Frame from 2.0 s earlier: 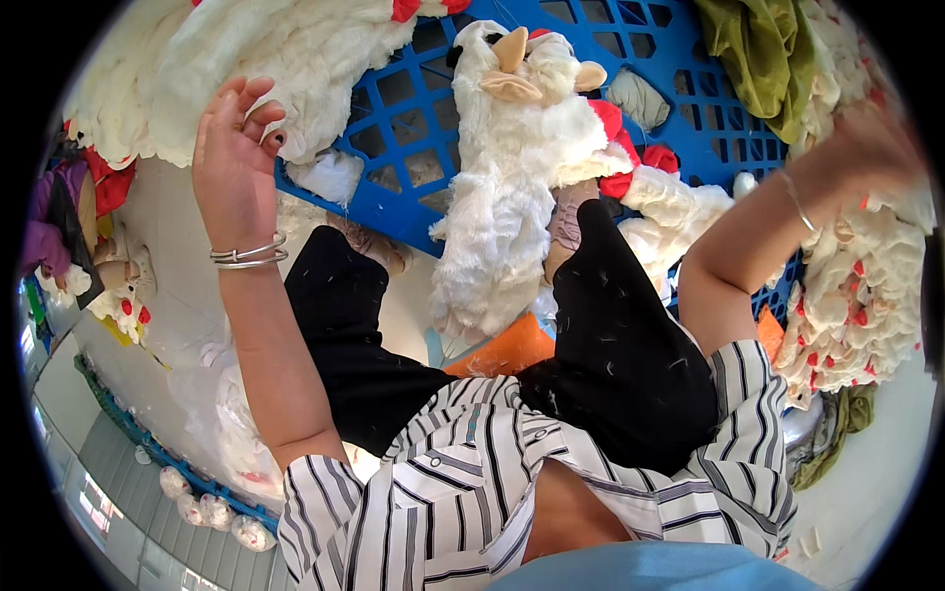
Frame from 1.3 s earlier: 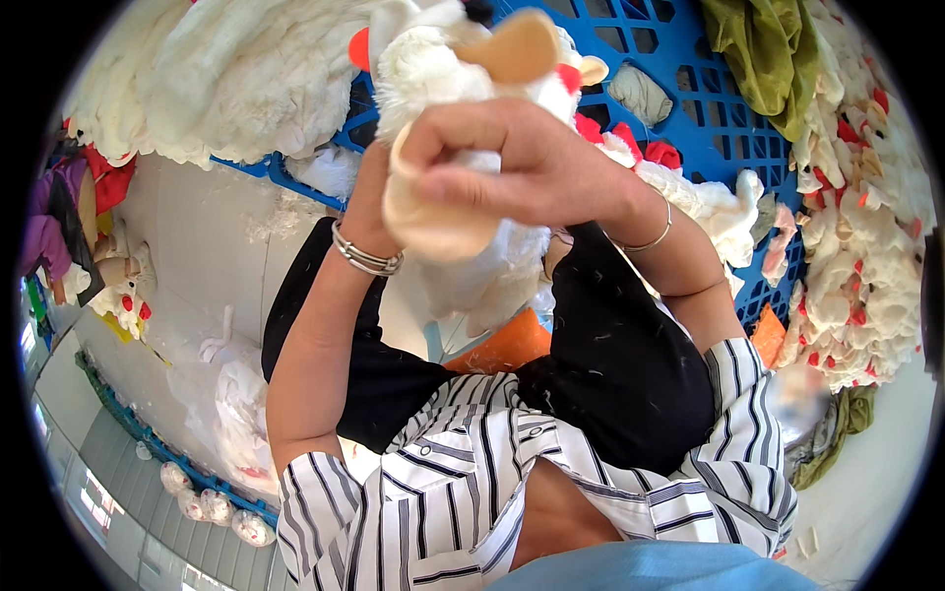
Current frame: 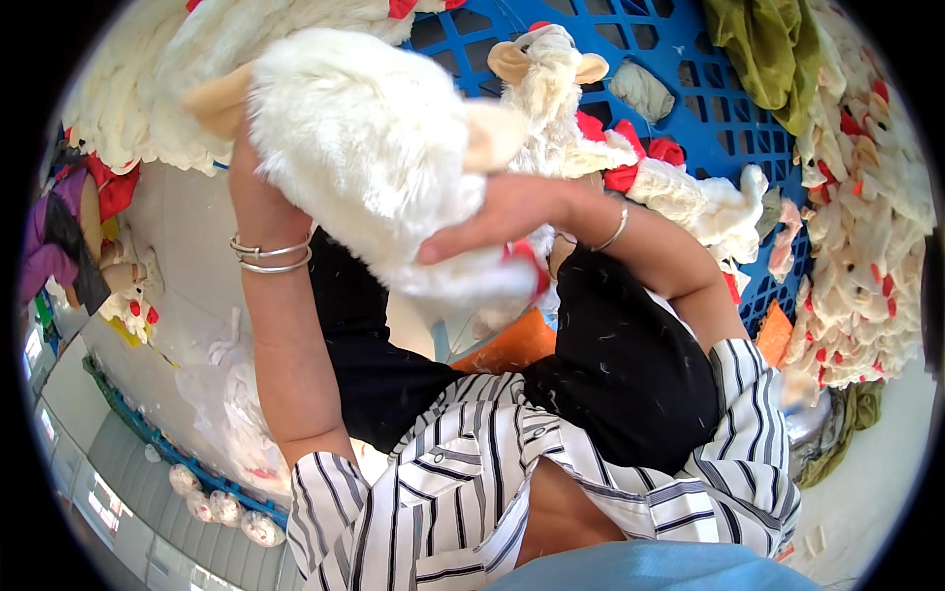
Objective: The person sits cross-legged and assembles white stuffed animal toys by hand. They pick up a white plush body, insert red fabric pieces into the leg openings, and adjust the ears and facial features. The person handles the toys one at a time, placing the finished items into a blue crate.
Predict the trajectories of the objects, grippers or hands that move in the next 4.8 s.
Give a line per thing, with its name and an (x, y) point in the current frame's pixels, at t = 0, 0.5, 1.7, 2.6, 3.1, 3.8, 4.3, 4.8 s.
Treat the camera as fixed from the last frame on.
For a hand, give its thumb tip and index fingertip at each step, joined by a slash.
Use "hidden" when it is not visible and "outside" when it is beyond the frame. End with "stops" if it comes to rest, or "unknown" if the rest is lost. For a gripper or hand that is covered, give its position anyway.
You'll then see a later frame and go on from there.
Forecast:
white plush lamb skin: (543, 126) (543, 126) (435, 147) (424, 120) (447, 152) (472, 121) (447, 108) (434, 106)
left hand: (275, 102)/(297, 70) (324, 99)/(349, 82) (372, 138)/(377, 105) (242, 111)/(244, 96) (414, 128)/(412, 85) (343, 61)/(366, 71) (429, 138)/(405, 132) (455, 139)/(453, 145)

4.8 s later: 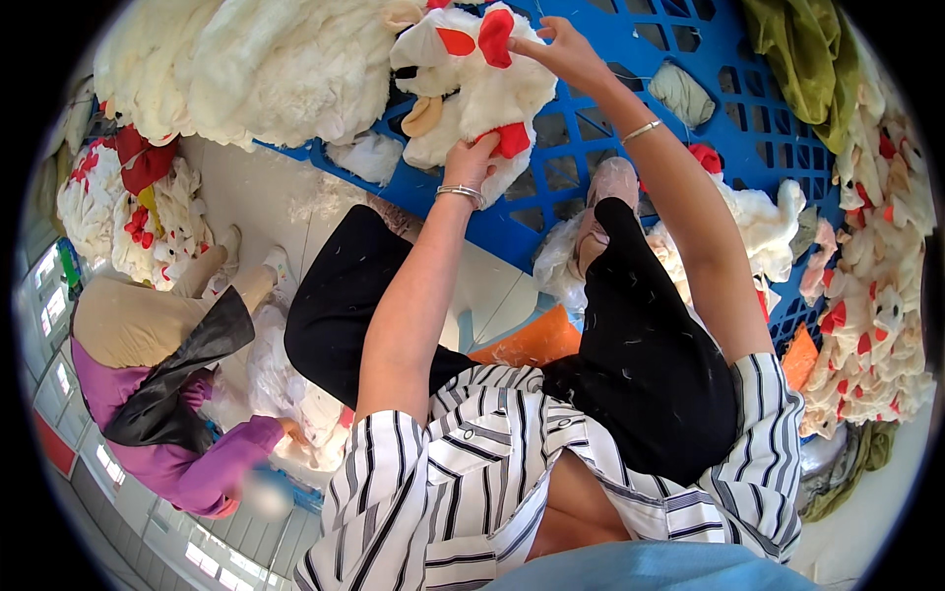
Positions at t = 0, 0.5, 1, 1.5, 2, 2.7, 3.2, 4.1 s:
white plush lamb skin: (475, 96) (498, 114) (453, 146) (456, 165) (448, 84) hidden hidden hidden
stack of white plush lamb skins: (295, 66) (295, 66) (295, 66) (295, 66) (295, 66) (295, 66) (295, 66) (368, 2)
left hand: (496, 130)/(493, 136) (491, 156)/(486, 144) (391, 139)/(385, 135) (328, 137)/(337, 115) (380, 172)/(397, 162) (389, 102)/(395, 93) outside/(241, 4) outside
right hand: (506, 53)/(542, 20) (523, 56)/(533, 52) (502, 85)/(506, 63) (506, 167)/(504, 157) (524, 120)/(519, 63) unknown

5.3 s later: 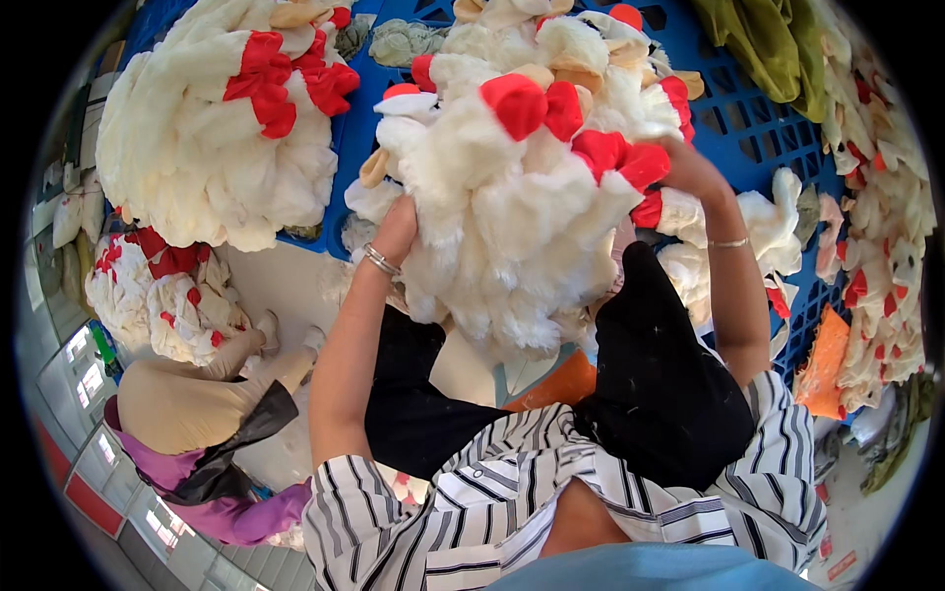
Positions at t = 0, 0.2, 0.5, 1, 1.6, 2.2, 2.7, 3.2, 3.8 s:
stack of white plush lamb skins: (532, 177) (535, 213) stops
white plush lamb skin: (472, 170) (488, 182) (448, 243) (401, 194) (447, 239) (387, 267) (399, 280) (382, 260) (424, 211)
left hand: (422, 188)/(439, 179) (465, 238)/(470, 214) (434, 208)/(450, 203) (358, 227)/(349, 182) (361, 208)/(380, 198) (250, 225)/(255, 223) (424, 254)/(393, 213) (334, 204)/(333, 194) (365, 186)/(360, 184)
right hand: (632, 171)/(625, 156) (563, 125)/(558, 90) (499, 265)/(483, 238) (485, 172)/(484, 173) (447, 148)/(411, 116) (498, 74)/(522, 95) (359, 104)/(416, 101) (417, 254)/(445, 257) (432, 129)/(426, 121)

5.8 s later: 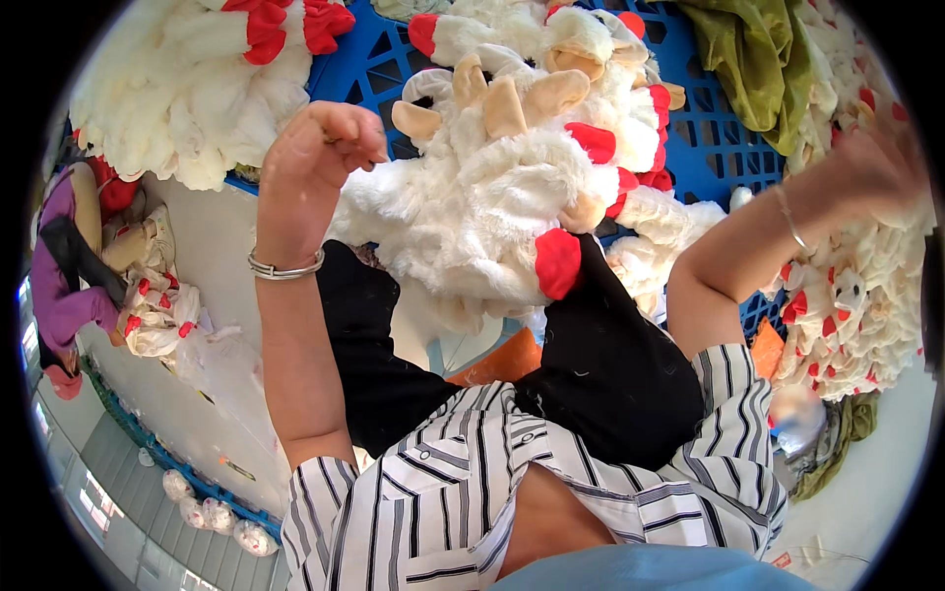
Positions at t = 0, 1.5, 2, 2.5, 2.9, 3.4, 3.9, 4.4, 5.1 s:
white plush lamb skin: (480, 207) (458, 155) (490, 181) (609, 207) (533, 212) (437, 186) (391, 165) (386, 181) (394, 184)
white plush lamb skin: (667, 233) (667, 233) (667, 233) (667, 233) (667, 233) (667, 233) (667, 233) (680, 256) (686, 255)
left hand: (307, 133)/(345, 143) (325, 140)/(290, 94) (208, 130)/(245, 103) (259, 112)/(234, 84) (419, 169)/(410, 135) (377, 84)/(377, 78) (305, 117)/(288, 83) (287, 147)/(269, 111) (287, 158)/(278, 117)

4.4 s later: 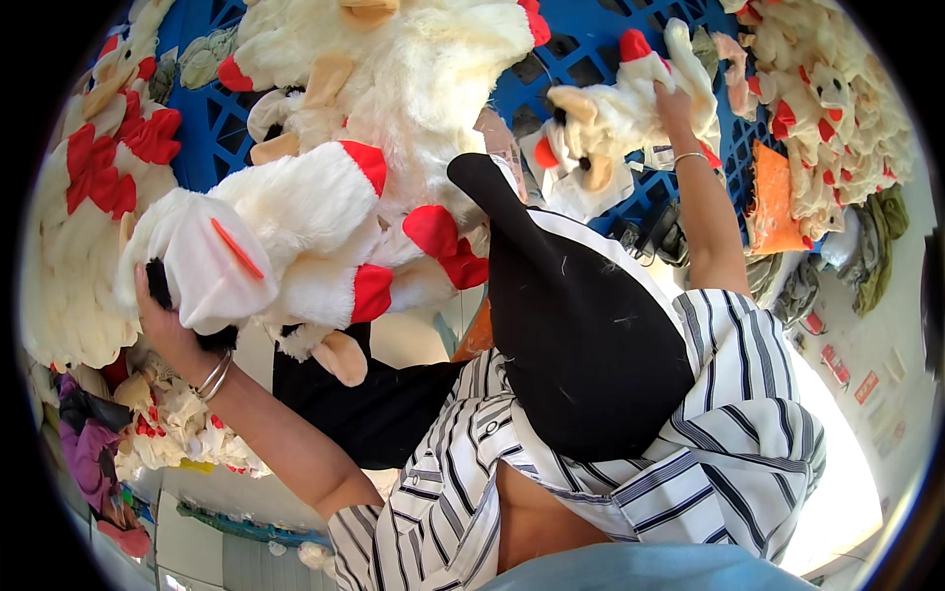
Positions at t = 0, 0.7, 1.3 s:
left hand: (174, 276)/(143, 262) (180, 284)/(150, 263) (174, 270)/(162, 244)
right hand: (654, 78)/(662, 82) (614, 93)/(614, 82) (651, 22)/(646, 20)

